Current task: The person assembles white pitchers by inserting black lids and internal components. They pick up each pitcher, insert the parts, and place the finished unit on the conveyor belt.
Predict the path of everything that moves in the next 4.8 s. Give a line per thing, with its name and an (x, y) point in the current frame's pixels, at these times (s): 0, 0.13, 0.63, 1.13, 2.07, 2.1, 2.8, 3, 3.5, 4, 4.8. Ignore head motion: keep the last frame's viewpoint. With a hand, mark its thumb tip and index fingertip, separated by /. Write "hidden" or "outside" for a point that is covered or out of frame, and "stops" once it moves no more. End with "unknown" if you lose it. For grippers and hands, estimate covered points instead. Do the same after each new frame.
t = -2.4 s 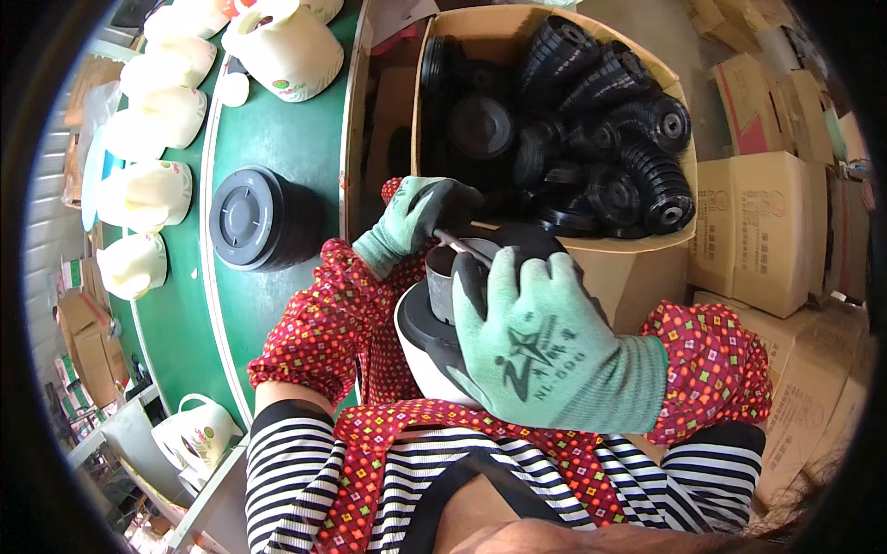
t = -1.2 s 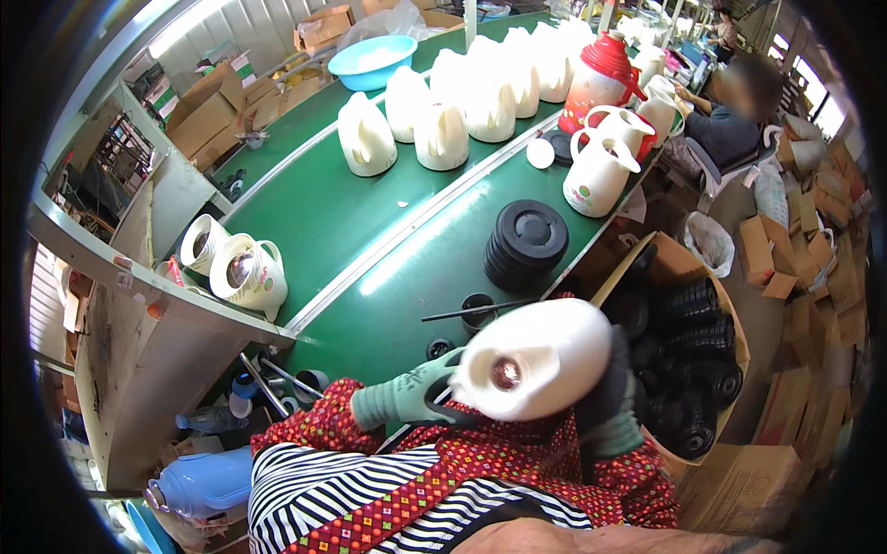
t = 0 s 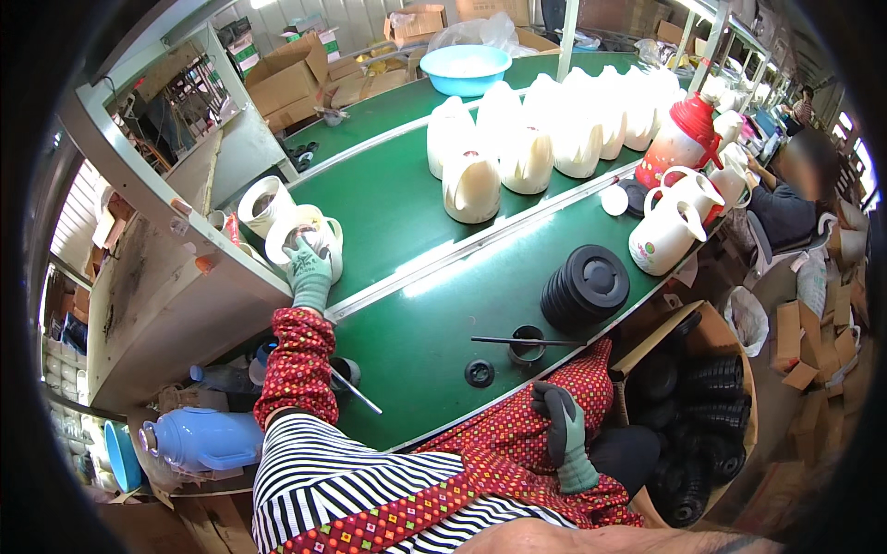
white pitcher: (305, 242) (312, 234) (527, 323) (548, 395) (502, 365) (504, 369) (579, 410) (592, 422) (599, 422) (570, 436) (595, 433)
round black lid: (597, 277) (597, 277) (597, 277) (597, 277) (589, 331) (588, 343) (638, 429) (654, 456) (644, 452) (626, 471) hidden
left hand: (327, 250)/(295, 233) (330, 247)/(308, 234) (483, 379)/(489, 357) (506, 383)/(524, 362) (488, 340)/(506, 331) (491, 343)/(509, 335) (534, 354)/(539, 335) (526, 346)/(541, 340) (562, 351)/(572, 346) (556, 419)/(570, 412) (577, 393)/(593, 358)
right hand: (553, 392)/(539, 384) (551, 394)/(539, 384) (541, 339)/(561, 302) (614, 415)/(607, 371) (565, 359)/(606, 290) (559, 388)/(604, 310) (658, 417)/(637, 384) (623, 482)/(676, 415) (635, 439)/(659, 399) (567, 519)/(634, 447) (584, 473)/(641, 421)

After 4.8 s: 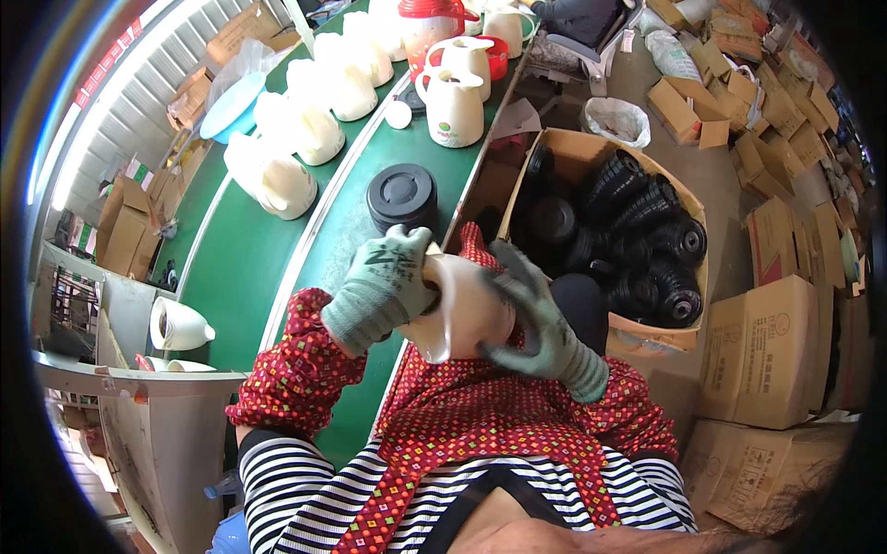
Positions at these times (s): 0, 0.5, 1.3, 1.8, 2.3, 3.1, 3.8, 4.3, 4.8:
white pitcher: (457, 305) (478, 324) (511, 305) (517, 347) (500, 372) (502, 403) (482, 363) (513, 341) (518, 296)
round black lid: hidden hidden hidden (531, 289) (538, 248) (564, 284) (513, 280) (527, 273) (585, 260)
metal ring wrench with rod handle: (389, 277) (389, 277) (389, 277) (392, 281) (484, 227) (543, 263) (533, 265) (417, 263) (361, 291)
left hand: (431, 284)/(421, 248) (463, 372)/(482, 315) (476, 348)/(449, 293) (374, 300)/(374, 263) (456, 247)/(463, 225) (558, 265)/(552, 217) (521, 253)/(529, 231) (393, 269)/(384, 272) (367, 323)/(339, 276)
right hand: (488, 345)/(490, 264) (506, 362)/(486, 320) (584, 290)/(560, 279) (507, 289)/(528, 284) (533, 227)/(521, 186) (541, 246)/(533, 245) (538, 283)/(549, 243) (522, 320)/(534, 269) (571, 237)/(560, 242)

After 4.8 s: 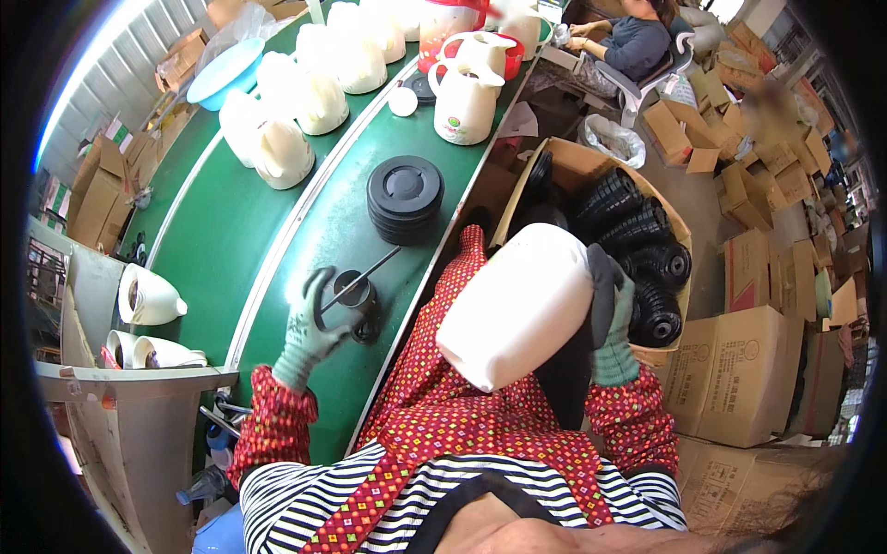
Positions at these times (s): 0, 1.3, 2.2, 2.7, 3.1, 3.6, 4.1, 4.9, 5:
white pitcher: (516, 307) (215, 173) stops
white pitcher: (150, 295) (150, 295) (282, 261) (427, 311) (367, 333) (362, 320) (411, 320) (493, 369) (526, 400)
round black lid: (405, 187) (405, 187) (405, 187) (405, 187) (405, 187) (405, 185) (478, 292) (599, 349) (599, 368)
left hand: (356, 323)/(330, 270) (173, 234)/(138, 252) (296, 323)/(282, 291) (348, 311)/(342, 280) (366, 336)/(363, 296) (362, 329)/(360, 294) (407, 318)/(407, 279) (443, 342)/(446, 295) (452, 352)/(455, 305)
right hand: (587, 259)/(574, 262) (434, 305)/(421, 301) (339, 239)/(367, 202) (497, 301)/(476, 270) (404, 249)/(413, 202) (393, 211)/(402, 157) (476, 336)/(478, 245) (594, 378)/(617, 299) (600, 401)/(624, 316)

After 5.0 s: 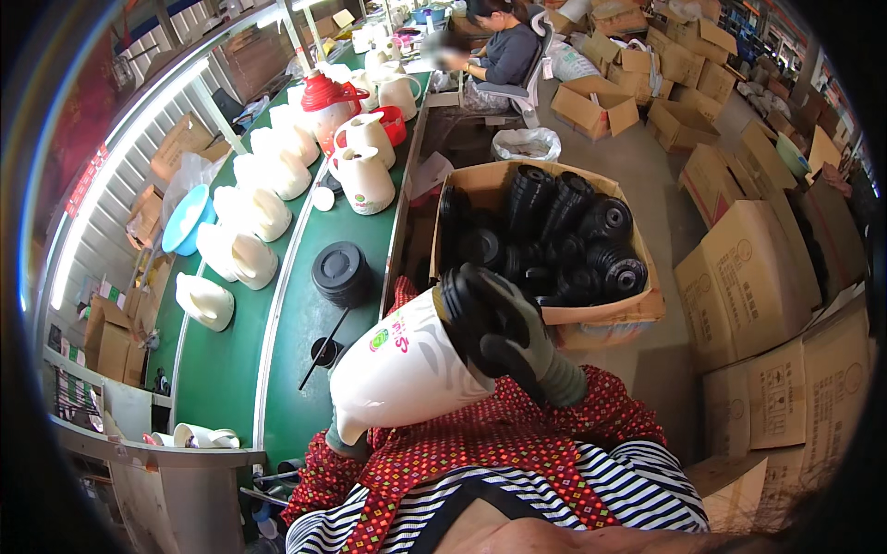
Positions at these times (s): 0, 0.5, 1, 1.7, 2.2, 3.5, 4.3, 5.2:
white pitcher: (409, 363) (414, 367) (411, 370) (378, 398) (400, 339) (417, 357) (461, 325) (449, 350)
round black lid: (471, 321) (490, 342) (495, 346) (449, 413) (476, 322) hidden (504, 287) (427, 261)
metal ring wrench with rod handle: (326, 352) (326, 352) (326, 352) (326, 352) (326, 352) (326, 352) (326, 352) (394, 273)
left hand: (376, 358)/(374, 327) (375, 357)/(375, 326) (375, 360)/(369, 329) (405, 365)/(413, 346) (371, 340)/(378, 320) (407, 391)/(409, 350) (382, 380)/(343, 330) (377, 294)/(381, 272)
right hand: (480, 347)/(474, 273) (487, 369)/(482, 288) (485, 379)/(479, 296) (473, 455)/(385, 420) (465, 325)/(463, 272) (429, 380)/(412, 361) (487, 277)/(494, 273) (420, 254)/(398, 225)

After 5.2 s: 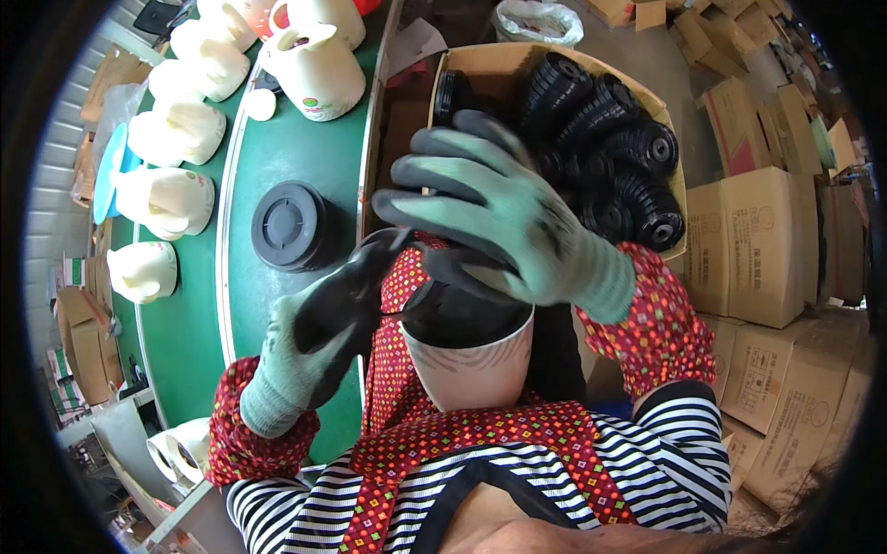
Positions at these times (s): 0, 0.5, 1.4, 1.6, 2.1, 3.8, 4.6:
white pitcher: (468, 357) (485, 391) (458, 360) (468, 353) (473, 317) (176, 253) (176, 253)
white pitcher: (191, 446) (191, 446) (191, 446) (191, 446) (191, 446) (174, 401) (359, 353)
round black lid: (464, 310) (457, 311) (448, 312) (441, 317) (451, 278) hidden hidden
metal ring wrench with rod handle: (387, 270) (421, 270) (470, 270) (438, 254) (318, 312) (303, 325) (303, 325)
left hand: (365, 323)/(364, 265) (562, 293)/(566, 246) (453, 220)/(463, 209) (401, 241)/(393, 226) (308, 336)/(299, 334) (189, 394)/(186, 396) (293, 368)/(263, 319)
right hand: (440, 260)/(395, 209) (484, 273)/(471, 254) (483, 307)/(488, 238) (489, 324)/(473, 245) (479, 306)/(491, 274) (358, 328)/(348, 326) (456, 290)/(424, 276)

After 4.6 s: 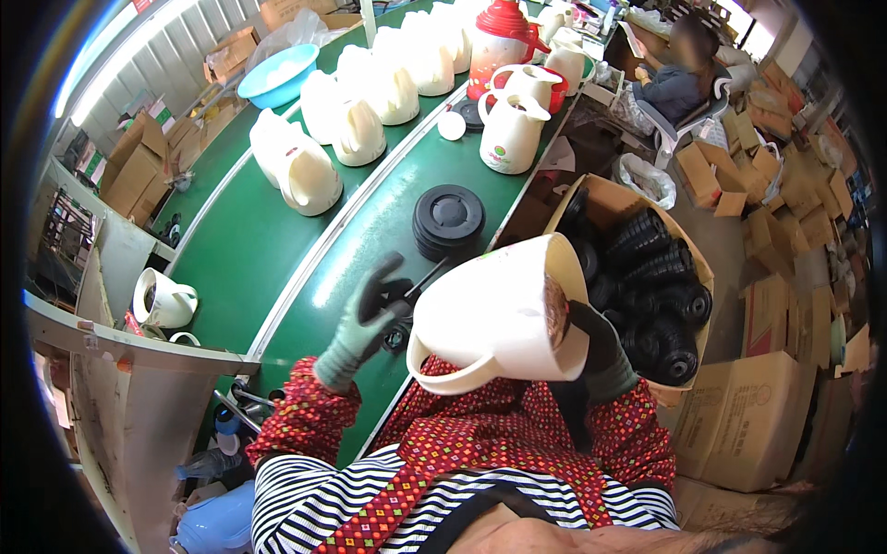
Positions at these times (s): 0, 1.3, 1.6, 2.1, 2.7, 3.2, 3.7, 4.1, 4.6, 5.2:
white pitcher: (499, 313) (420, 324) (456, 327) (469, 325) (519, 333) (486, 337) (509, 328) (517, 322) (518, 329) (523, 330)
round black lid: (449, 213) (475, 289) (535, 308) (568, 323) (601, 332) (568, 345) (592, 337) (571, 323) hidden hidden
left hand: (407, 308)/(398, 262) (422, 328)/(423, 299) (444, 330)/(447, 301) (435, 310)/(435, 281) (457, 318)/(458, 300) (458, 312)/(477, 305) (446, 288)/(469, 292) (474, 275)/(469, 242) (471, 373)/(520, 314) (489, 381)/(522, 334)
right hand: (571, 309)/(545, 297) (472, 334)/(481, 250) (526, 349)/(535, 274) (572, 351)/(595, 276) (574, 369)/(605, 291) (551, 408)/(572, 306) (578, 350)/(594, 292) (576, 340)/(584, 301) (538, 392)/(529, 336) (553, 369)/(539, 320)

